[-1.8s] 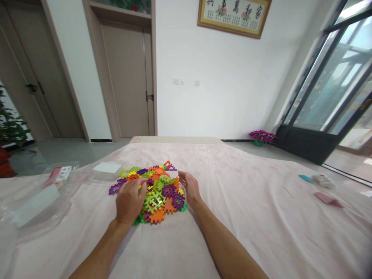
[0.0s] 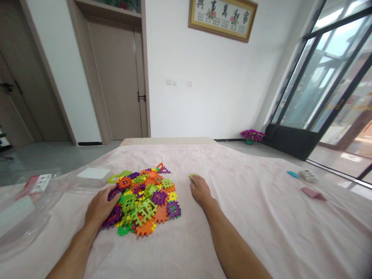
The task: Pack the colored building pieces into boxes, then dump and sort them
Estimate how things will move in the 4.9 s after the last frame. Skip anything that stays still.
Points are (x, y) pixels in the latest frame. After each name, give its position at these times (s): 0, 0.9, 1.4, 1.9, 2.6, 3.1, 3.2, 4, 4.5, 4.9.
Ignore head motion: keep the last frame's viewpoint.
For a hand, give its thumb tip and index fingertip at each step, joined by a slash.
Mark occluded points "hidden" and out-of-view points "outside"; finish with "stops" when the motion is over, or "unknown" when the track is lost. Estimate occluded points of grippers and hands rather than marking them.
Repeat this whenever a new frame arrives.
lime green lattice piece: (167, 184) (168, 184) (193, 178) (193, 171) stops
purple square frame piece: (173, 209) (173, 209) (173, 209) (173, 209) (182, 196) (211, 180) (210, 180) (216, 177) stops
purple lattice piece: (159, 198) (159, 198) (159, 198) (159, 198) (159, 198) (159, 198) (159, 198) (159, 197) (175, 181) (212, 176)
right hand: (193, 184)/(189, 178) (174, 183)/(169, 183) (198, 182)/(195, 177) (195, 184)/(191, 178) (184, 193)/(185, 191) (216, 178)/(217, 174) (212, 179)/(210, 176) (160, 209)/(160, 191) (179, 178)/(176, 180) (218, 174)/(217, 173)

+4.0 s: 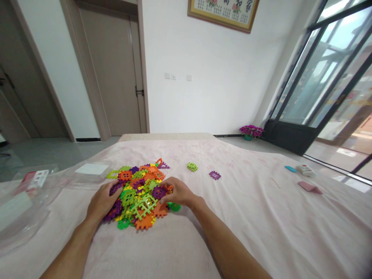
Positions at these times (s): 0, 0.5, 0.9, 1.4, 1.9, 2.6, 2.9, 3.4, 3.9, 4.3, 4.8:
purple lattice piece: (159, 192) (175, 176) (211, 171) (216, 171) (217, 168) stops
orange open frame piece: hidden hidden hidden hidden hidden (168, 184) (191, 179) (198, 181) (198, 181) hidden hidden
solid orange square piece: (168, 187) (168, 187) (168, 187) (168, 187) (168, 187) (168, 187) (168, 187) (168, 187) (173, 183) (194, 179) (203, 180)
right hand: (159, 204)/(159, 186) (179, 173)/(175, 175) (217, 169)/(216, 168) (213, 178)/(210, 176) (178, 181)/(177, 179) (171, 182)/(170, 181) (194, 174)/(192, 175) (180, 180)/(177, 175) (177, 183)/(173, 177) (197, 174)/(196, 171) (208, 179)/(203, 177)

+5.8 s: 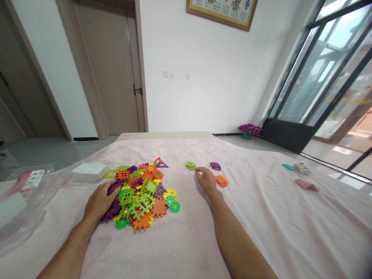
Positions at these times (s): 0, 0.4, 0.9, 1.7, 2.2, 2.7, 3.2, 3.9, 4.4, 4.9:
solid orange square piece: (160, 206) (160, 206) (161, 203) (215, 179) (220, 181) stops
yellow gear: hidden hidden hidden (169, 195) (169, 195) (169, 195) (169, 194) (175, 184) (191, 179) (193, 179)
right hand: (197, 173)/(195, 171) (162, 208)/(163, 195) (164, 205)/(166, 195) (218, 172)/(215, 174) (199, 172)/(197, 171) (166, 187)/(168, 190) (169, 200)/(168, 191) (178, 181)/(177, 182) (191, 174)/(190, 172) (171, 190)/(174, 187)

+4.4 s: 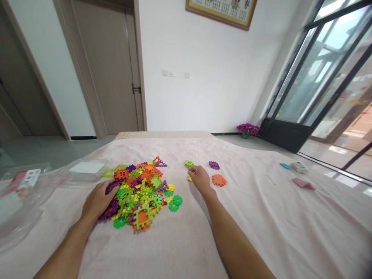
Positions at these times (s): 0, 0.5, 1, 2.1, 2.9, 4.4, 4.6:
small yellow gear: (170, 188) (171, 186) (183, 178) hidden (191, 178) stops
solid lime green square piece: (156, 181) (156, 181) (156, 181) (176, 173) (189, 164) stops
right hand: (190, 173)/(189, 171) (170, 189)/(172, 186) (186, 176)/(185, 175) (180, 171)/(179, 178) (192, 170)/(192, 166) (195, 172)/(192, 169) (181, 178)/(179, 175)

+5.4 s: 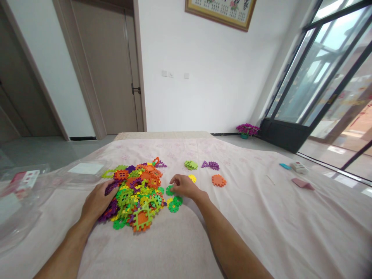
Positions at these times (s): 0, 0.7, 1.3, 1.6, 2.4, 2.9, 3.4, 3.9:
green gear: (173, 207) (173, 207) (173, 205) (173, 199) (178, 192) (181, 187) stops
small yellow gear: hidden hidden (169, 201) (169, 201) (169, 201) (179, 184) (189, 179) hidden
right hand: (173, 191)/(171, 185) (177, 208)/(173, 198) (178, 209)/(174, 200) (178, 202)/(177, 196) (174, 202)/(171, 193) (181, 186)/(179, 183) (190, 182)/(186, 178) (188, 186)/(185, 182)

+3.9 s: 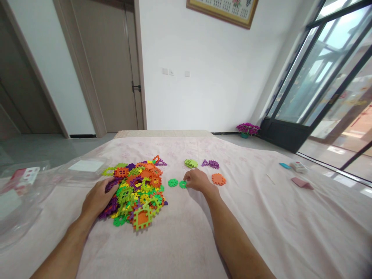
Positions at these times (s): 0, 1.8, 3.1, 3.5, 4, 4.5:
lime green arch frame piece: (142, 217) (142, 217) (173, 176) (190, 165) stops
green spoked gear: hidden (156, 200) (156, 200) (156, 200) (156, 201) (159, 189)
right hand: (188, 184)/(185, 180) (187, 168)/(187, 166) (176, 178)/(178, 179) (188, 168)/(192, 166) (156, 211)/(154, 200) (164, 188)/(162, 188)

